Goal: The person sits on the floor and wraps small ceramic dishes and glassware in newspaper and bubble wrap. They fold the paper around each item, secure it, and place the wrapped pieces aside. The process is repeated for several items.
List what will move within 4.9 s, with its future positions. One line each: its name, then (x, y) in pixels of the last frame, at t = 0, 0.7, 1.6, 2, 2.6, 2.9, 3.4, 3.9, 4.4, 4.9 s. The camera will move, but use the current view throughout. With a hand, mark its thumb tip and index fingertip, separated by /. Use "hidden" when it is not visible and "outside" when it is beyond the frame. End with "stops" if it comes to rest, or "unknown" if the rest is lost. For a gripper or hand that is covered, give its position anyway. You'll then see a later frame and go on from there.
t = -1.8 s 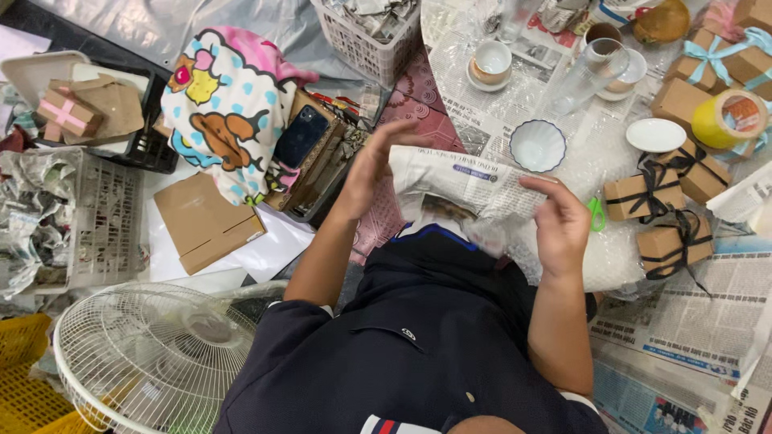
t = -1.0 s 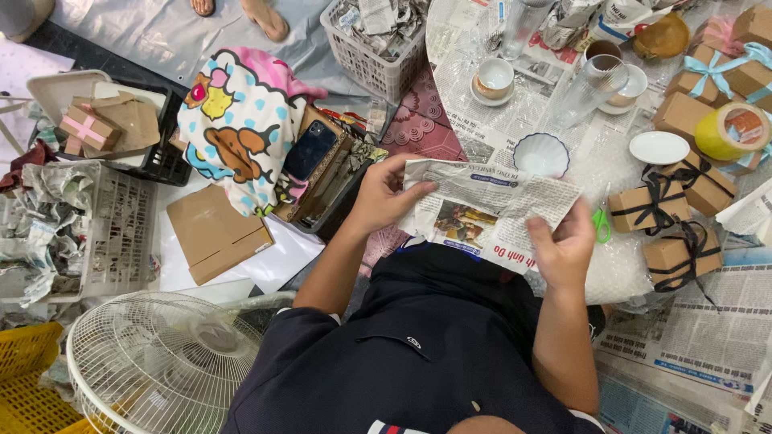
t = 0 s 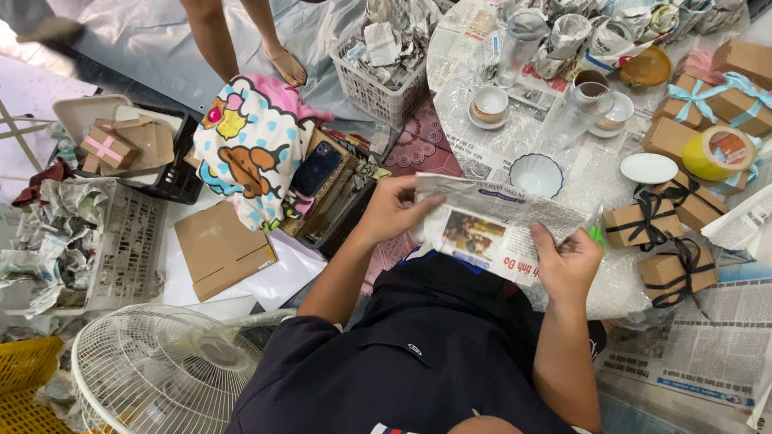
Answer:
newspaper sheet with red headline: (495, 227) (489, 218) (479, 235) (493, 250) (475, 262) (459, 266) (458, 269) (447, 272) (462, 258) (480, 247)
left hand: (436, 200)/(442, 186) (434, 208)/(445, 188) (409, 232)/(437, 209) (476, 248)/(483, 236) (341, 169)/(321, 144) (334, 172)/(318, 150) (336, 172)/(317, 148) (334, 170)/(317, 147) (391, 191)/(389, 173) (468, 239)/(467, 227)
right hand: (536, 227)/(542, 218) (529, 228)/(534, 218) (527, 235)/(542, 212) (515, 248)/(528, 227) (490, 261)/(494, 253) (474, 265)/(476, 260) (473, 267)/(473, 264) (459, 268)/(460, 265) (482, 254)/(483, 251) (492, 254)/(494, 250)

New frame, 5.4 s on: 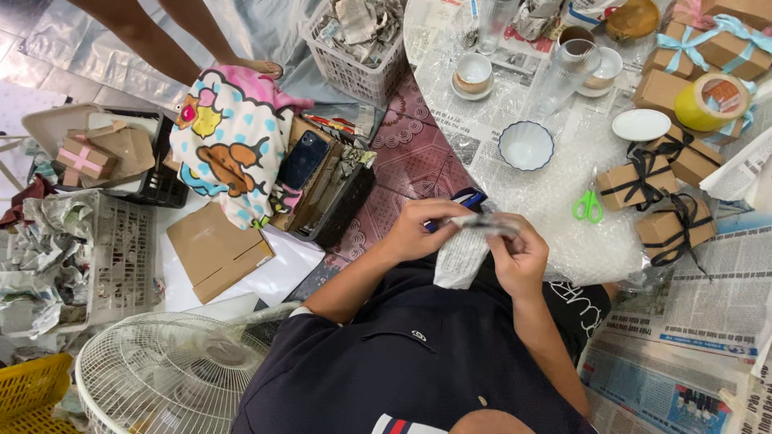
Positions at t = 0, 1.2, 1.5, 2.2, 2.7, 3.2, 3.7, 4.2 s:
newspaper sheet with red headline: (468, 246) (476, 236) (473, 239) (466, 237) (466, 232) (470, 230) (474, 236) (468, 244)
left hand: (456, 226)/(470, 216) (460, 231)/(466, 211) (457, 230)/(469, 213) (443, 222)/(465, 224) (457, 222)/(463, 206) (456, 225)/(463, 213) (458, 235)/(468, 223) (443, 242)/(470, 240)
right hand: (491, 231)/(492, 221) (485, 231)/(494, 209) (481, 234)/(483, 222) (481, 239)/(479, 220) (479, 240)/(481, 218) (481, 240)/(482, 226) (486, 240)/(480, 228) (480, 247)/(479, 230)

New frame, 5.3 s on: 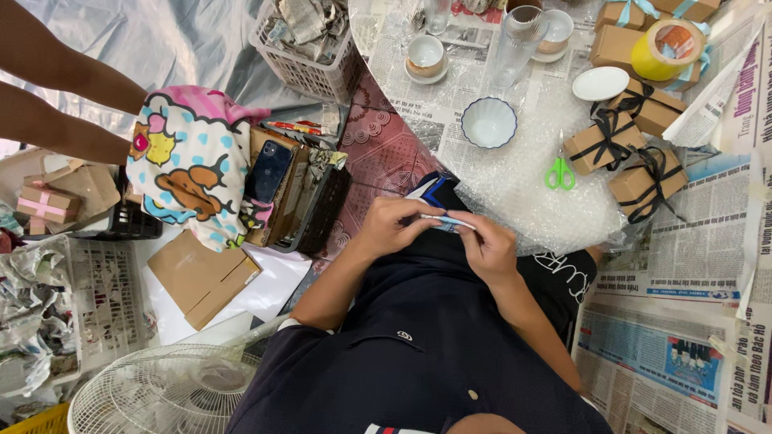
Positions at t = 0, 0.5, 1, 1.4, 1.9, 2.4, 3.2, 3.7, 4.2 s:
newspaper sheet with red headline: (448, 222) (418, 161) (293, 2) hidden hidden hidden hidden hidden hidden
newspaper sheet with blue print: hidden hidden hidden hidden outside outside outside (489, 155) (521, 192)
left hand: (437, 222)/(441, 210) (404, 170)/(410, 157) (300, 26)/(285, 14) (380, 59)/(374, 34) (483, 111)/(493, 93) (504, 144)/(515, 126) (496, 152)/(504, 120) (464, 178)/(474, 160) (491, 202)/(493, 177)
right hand: (458, 223)/(458, 207) (456, 203)/(477, 164) (468, 156)/(474, 122) (515, 154)/(516, 132) (574, 104)/(574, 86) outside (606, 54)/outside (493, 203)/(514, 193) (493, 229)/(502, 203)

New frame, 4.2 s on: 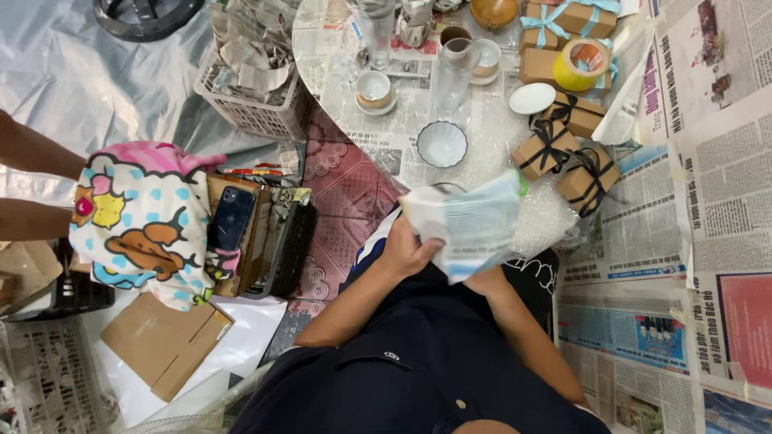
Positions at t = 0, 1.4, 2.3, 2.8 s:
newspaper sheet with blue print: (464, 224) (399, 191) (417, 198) (441, 196)
small clear drinking glass: (449, 193) (484, 110) (482, 91) (482, 91)
left hand: (440, 237)/(438, 213) (387, 211)/(386, 202) (406, 216)/(406, 208) (425, 217)/(427, 207)
right hand: (451, 257)/(454, 232) (470, 125)/(500, 95) (509, 145)/(511, 130) (474, 231)/(478, 206)

